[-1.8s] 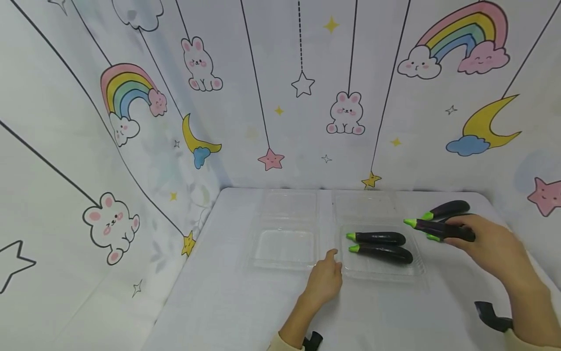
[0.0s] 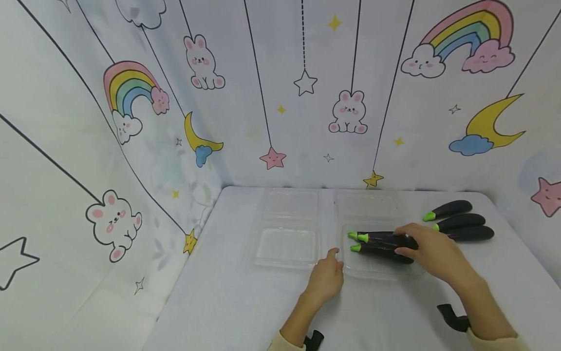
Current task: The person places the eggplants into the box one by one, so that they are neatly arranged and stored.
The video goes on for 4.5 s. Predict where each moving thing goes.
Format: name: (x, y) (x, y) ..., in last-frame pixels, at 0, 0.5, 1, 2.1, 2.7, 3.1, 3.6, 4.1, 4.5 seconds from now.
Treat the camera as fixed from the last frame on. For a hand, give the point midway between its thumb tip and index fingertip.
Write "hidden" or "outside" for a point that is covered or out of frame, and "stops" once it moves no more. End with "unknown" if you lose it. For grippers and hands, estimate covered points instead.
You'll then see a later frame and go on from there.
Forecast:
dark purple eggplant with green stem: (389, 241) (385, 254) (380, 260) (383, 265) stops
left hand: (342, 258) (342, 257) (342, 257) (342, 257) (342, 258) (343, 266) (341, 243) (339, 224) (340, 224)
right hand: (398, 245) (393, 256) (390, 266) (391, 263) (404, 246) (408, 243) (421, 234) (426, 225) (425, 218)

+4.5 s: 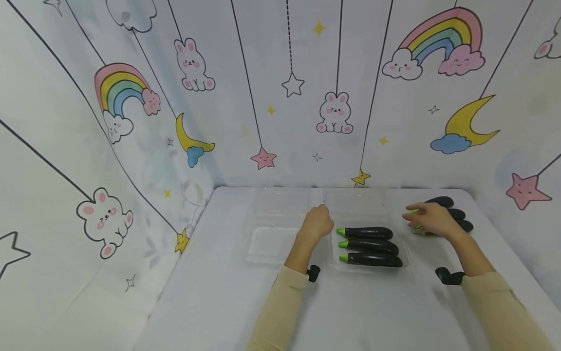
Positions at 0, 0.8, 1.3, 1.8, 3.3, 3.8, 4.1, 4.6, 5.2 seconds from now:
left hand: (328, 220) (328, 216) (328, 216) (326, 213) (329, 216) (330, 215) (330, 218) (325, 220) (326, 232)
right hand: (408, 214) (396, 214) (395, 215) (397, 215) (403, 220) (403, 219) (405, 221) (405, 225) (413, 244)

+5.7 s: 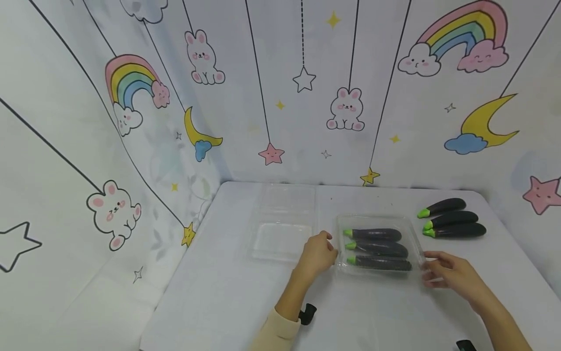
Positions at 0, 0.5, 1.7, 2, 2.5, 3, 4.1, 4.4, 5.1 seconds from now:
left hand: (335, 246) (338, 257) (343, 263) (344, 263) (344, 262) (342, 258) (271, 224) (248, 225) (245, 232)
right hand: (430, 258) (429, 266) (426, 273) (427, 274) (427, 273) (433, 271) (461, 239) (463, 234) (475, 235)

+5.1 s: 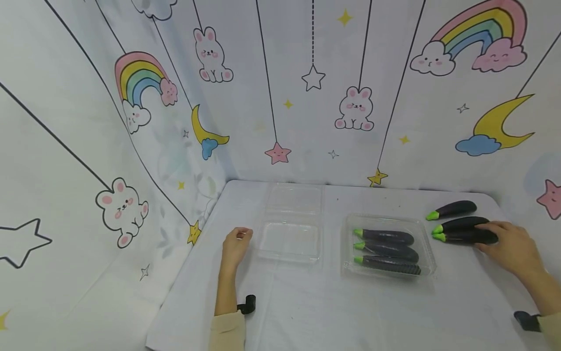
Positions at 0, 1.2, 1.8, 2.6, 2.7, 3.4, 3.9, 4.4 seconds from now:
dark purple eggplant with green stem: (468, 236) (470, 233) (464, 224) (435, 209) (433, 208) (410, 204) (392, 202) (378, 200)
right hand: (487, 239) (483, 239) (475, 228) (448, 212) (445, 212) (421, 208) (405, 207) (390, 205)

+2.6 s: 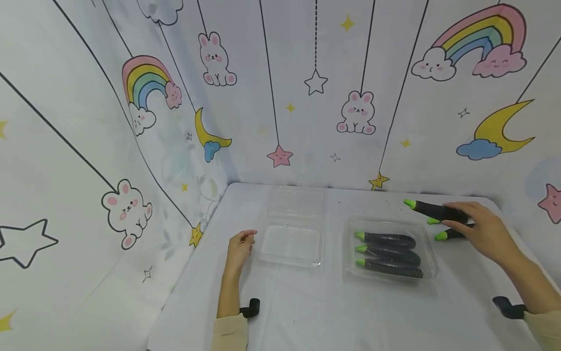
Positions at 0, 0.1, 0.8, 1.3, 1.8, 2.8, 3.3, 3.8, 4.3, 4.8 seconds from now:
dark purple eggplant with green stem: (437, 212) (435, 210) (413, 207) (394, 204) (381, 203) (351, 204) (339, 205) (326, 211) (315, 212) (304, 216)
right hand: (450, 215) (447, 215) (423, 211) (407, 210) (393, 207) (360, 207) (347, 208) (333, 213) (322, 214) (310, 216)

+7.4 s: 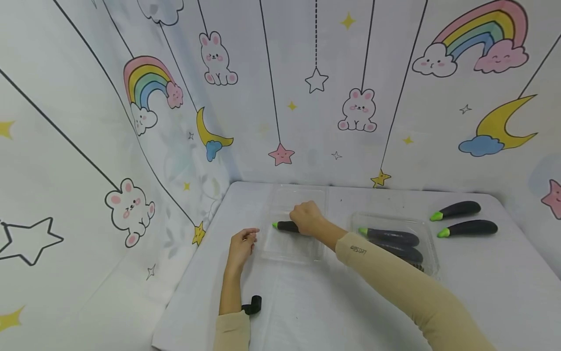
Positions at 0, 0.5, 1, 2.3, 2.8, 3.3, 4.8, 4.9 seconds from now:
right hand: (305, 224) (306, 224) (315, 214) (367, 200) (382, 203) (397, 204) (459, 223) (462, 226)

